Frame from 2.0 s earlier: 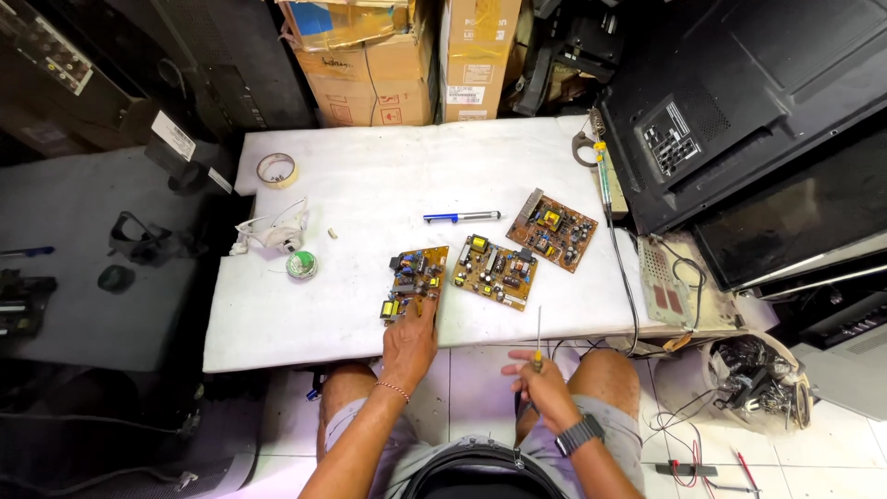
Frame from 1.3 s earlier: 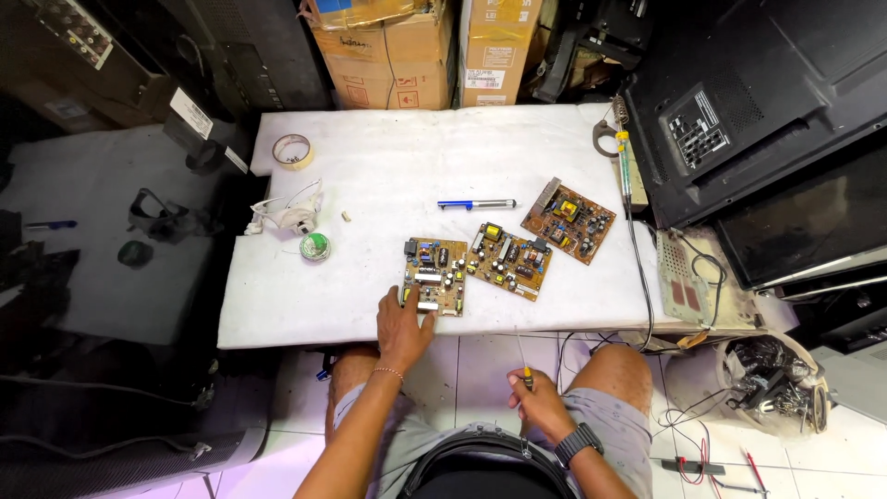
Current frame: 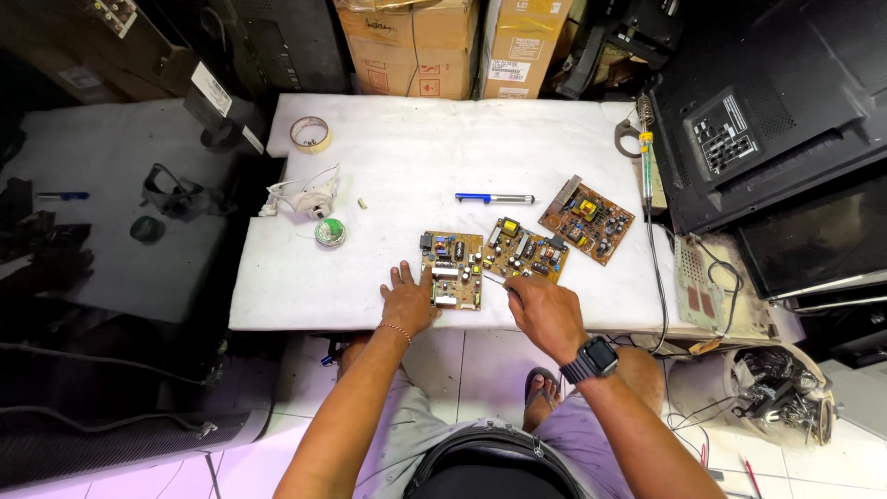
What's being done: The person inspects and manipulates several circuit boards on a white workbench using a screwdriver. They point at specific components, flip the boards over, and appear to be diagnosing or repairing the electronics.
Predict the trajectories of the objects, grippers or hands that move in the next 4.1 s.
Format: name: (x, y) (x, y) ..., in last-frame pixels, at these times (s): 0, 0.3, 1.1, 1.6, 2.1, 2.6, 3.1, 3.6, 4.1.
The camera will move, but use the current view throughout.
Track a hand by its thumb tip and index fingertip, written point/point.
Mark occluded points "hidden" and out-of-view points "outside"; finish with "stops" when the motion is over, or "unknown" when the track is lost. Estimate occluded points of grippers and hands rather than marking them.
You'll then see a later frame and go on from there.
screwdriver with yellow and black handle: (513, 288) (501, 277) (477, 261) (496, 251) (485, 249) (475, 249) (485, 258) (507, 276) (514, 285)
right hand: (512, 296)/(508, 291) (507, 280)/(500, 278) (494, 264)/(487, 267) (506, 251)/(499, 255) (491, 244)/(487, 247) (482, 246)/(478, 249) (489, 261)/(487, 263) (508, 279)/(500, 275) (521, 286)/(513, 279)

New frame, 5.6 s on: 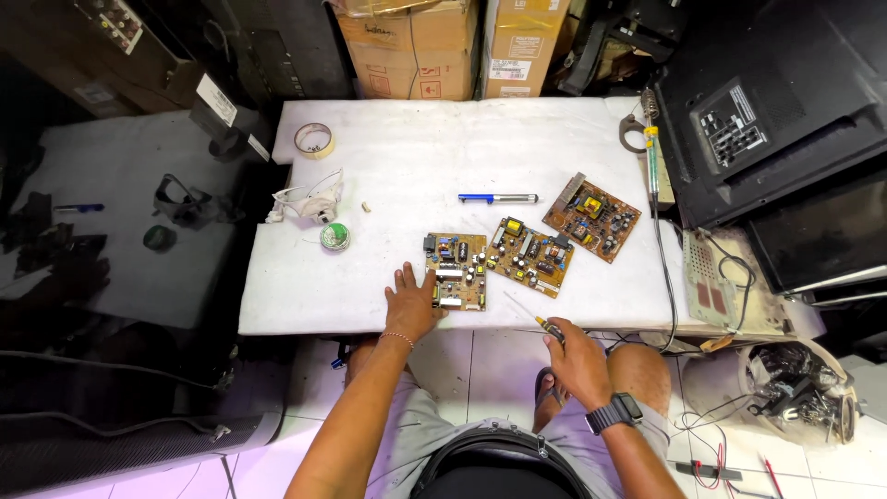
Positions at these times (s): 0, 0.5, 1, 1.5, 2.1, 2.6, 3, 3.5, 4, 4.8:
brown circuit board with yellow transformer: (456, 272) (452, 277) (451, 279) (452, 281) (440, 281) (459, 271) (479, 276) stops
screwdriver with yellow and black handle: (541, 322) (576, 299) (578, 300) (580, 302) (580, 300) (581, 300) (581, 302) (549, 310) (515, 320) (514, 330)
left hand: (444, 313)/(430, 271) (454, 321)/(432, 294) (477, 312)/(449, 305) (457, 283)/(410, 255) (424, 277)/(413, 274) (453, 284)/(440, 269) (472, 282)/(462, 270) (470, 280)/(459, 268) (455, 272)/(456, 269) (453, 273)/(456, 270)
right hand: (550, 334)/(549, 319) (586, 314)/(584, 305) (584, 315)/(586, 308) (584, 315)/(587, 308) (585, 312)/(588, 307) (585, 312)/(588, 308) (586, 314)/(587, 308) (551, 322)/(553, 312) (523, 339)/(520, 326) (521, 349)/(517, 335)

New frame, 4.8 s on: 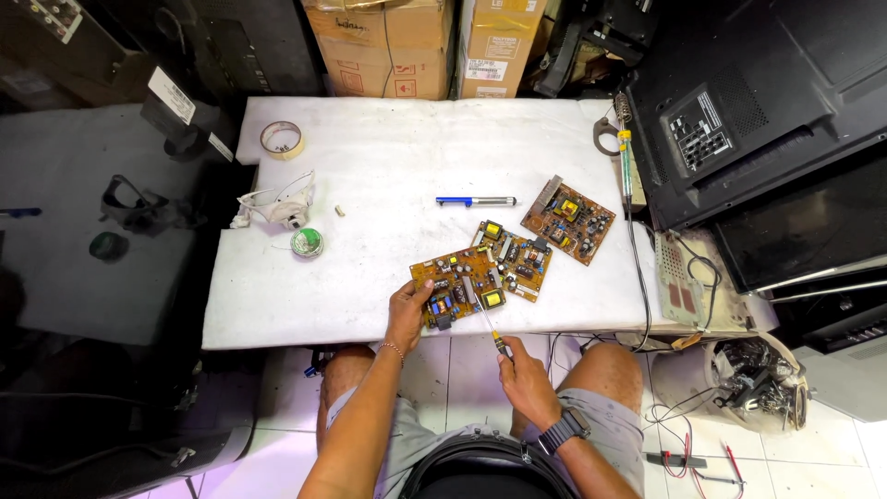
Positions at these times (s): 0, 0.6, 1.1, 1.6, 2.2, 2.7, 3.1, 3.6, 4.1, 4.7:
screwdriver with yellow and black handle: (496, 337) (496, 338) (498, 333) (502, 324) (494, 306) (503, 316) (495, 312) stops
right hand: (503, 356)/(499, 341) (502, 362)/(502, 329) (507, 358)/(504, 328) (505, 332)/(497, 321) (502, 320)/(500, 320) (509, 326)/(500, 314) (501, 327)/(493, 316) stops

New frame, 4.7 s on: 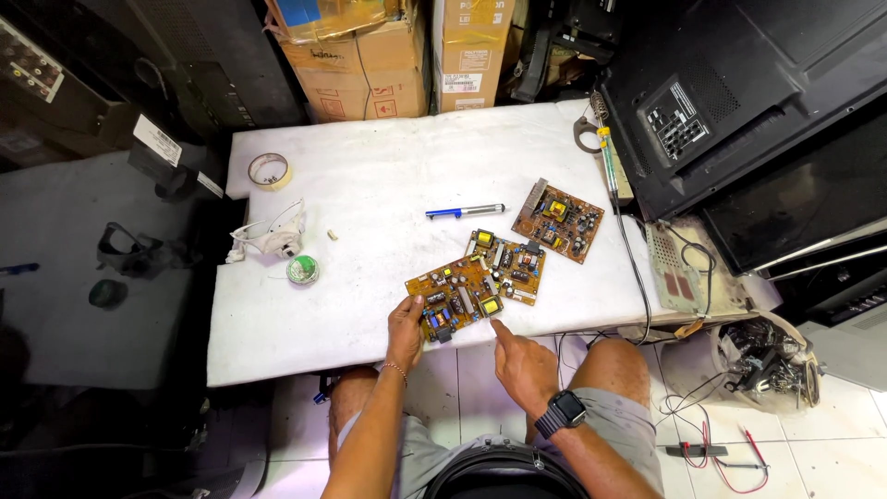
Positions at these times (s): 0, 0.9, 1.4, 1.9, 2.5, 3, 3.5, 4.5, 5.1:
screwdriver with yellow and black handle: (492, 322) (496, 329) (496, 330) (500, 330) (489, 321) (478, 319) (477, 313) (466, 323) (463, 336)
right hand: (501, 341)/(494, 323) (502, 341)/(495, 320) (505, 340)/(494, 322) (508, 337)/(497, 321) (496, 335)/(488, 321) (486, 334)/(476, 318) (486, 332)/(475, 314) (473, 344)/(465, 323) (478, 355)/(464, 334)

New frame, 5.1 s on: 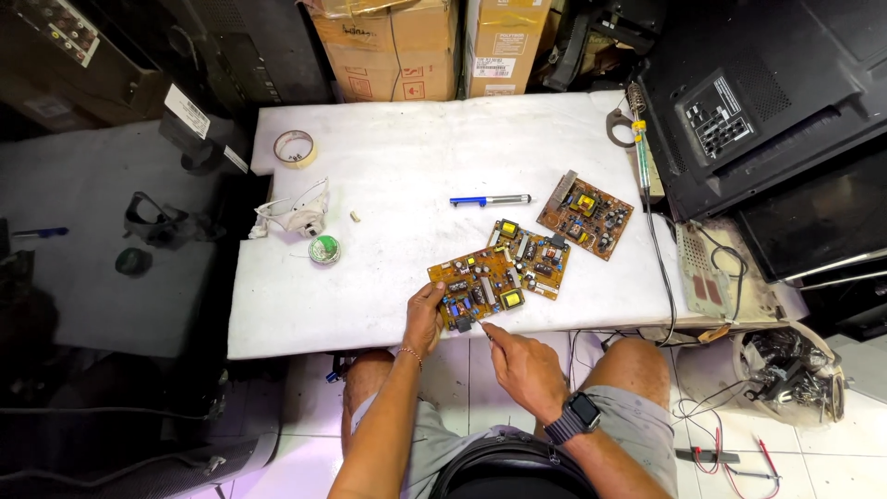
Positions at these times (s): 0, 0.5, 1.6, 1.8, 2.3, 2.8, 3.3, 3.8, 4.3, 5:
screwdriver with yellow and black handle: (484, 327) (484, 333) (500, 342) (521, 346) (571, 337) (478, 295) (453, 285) (509, 324) (525, 311) (564, 316)
left hand: (445, 282)/(450, 285) (453, 297)/(453, 279) (456, 301)/(453, 281) (456, 302)/(453, 280) (463, 297)/(454, 282) (453, 294)/(452, 285) (449, 294)/(450, 286) (453, 288)/(444, 267) (457, 299)/(438, 276) (463, 312)/(454, 279)
right hand: (498, 347)/(485, 325) (494, 349)/(483, 327) (511, 358)/(501, 336) (530, 360)/(522, 337) (578, 353)/(572, 331) (481, 313)/(483, 302) (468, 298)/(466, 282) (511, 330)/(509, 314) (520, 315)/(524, 293) (537, 328)/(534, 305)

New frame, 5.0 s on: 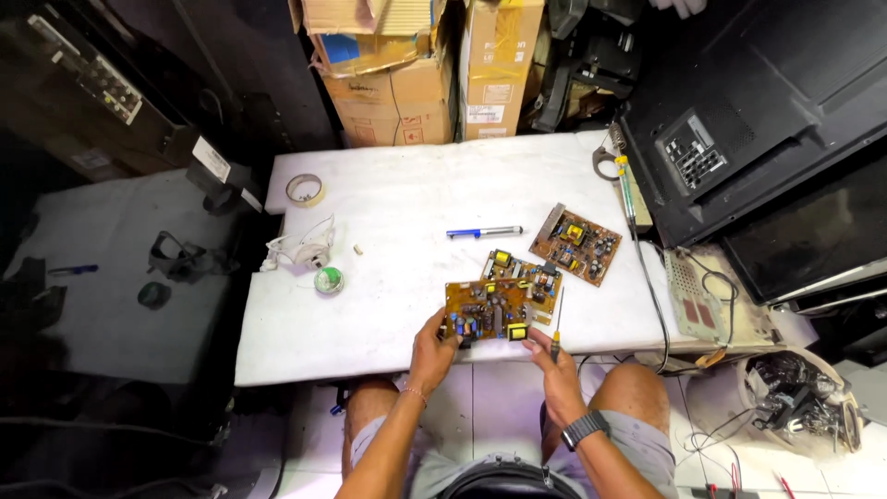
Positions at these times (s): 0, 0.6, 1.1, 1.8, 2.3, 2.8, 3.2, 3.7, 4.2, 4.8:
screwdriver with yellow and black handle: (556, 340) (520, 344) (521, 334) (517, 335) (516, 333) (507, 317) (487, 297) (486, 296) (486, 295) (505, 314)
left hand: (458, 337)/(450, 306) (461, 344)/(449, 318) (462, 349)/(461, 329) (466, 339)/(469, 324) (469, 339)/(458, 320) (468, 339)/(468, 324) (467, 340)/(470, 322) stops
right hand: (529, 352)/(527, 330) (519, 352)/(515, 323) (522, 341)/(516, 322) (521, 346)/(514, 328) (517, 341)/(514, 331) (509, 322)/(503, 308) (500, 308)/(494, 296) (496, 305)/(492, 298) (496, 306)/(492, 297) (509, 325)/(506, 301)

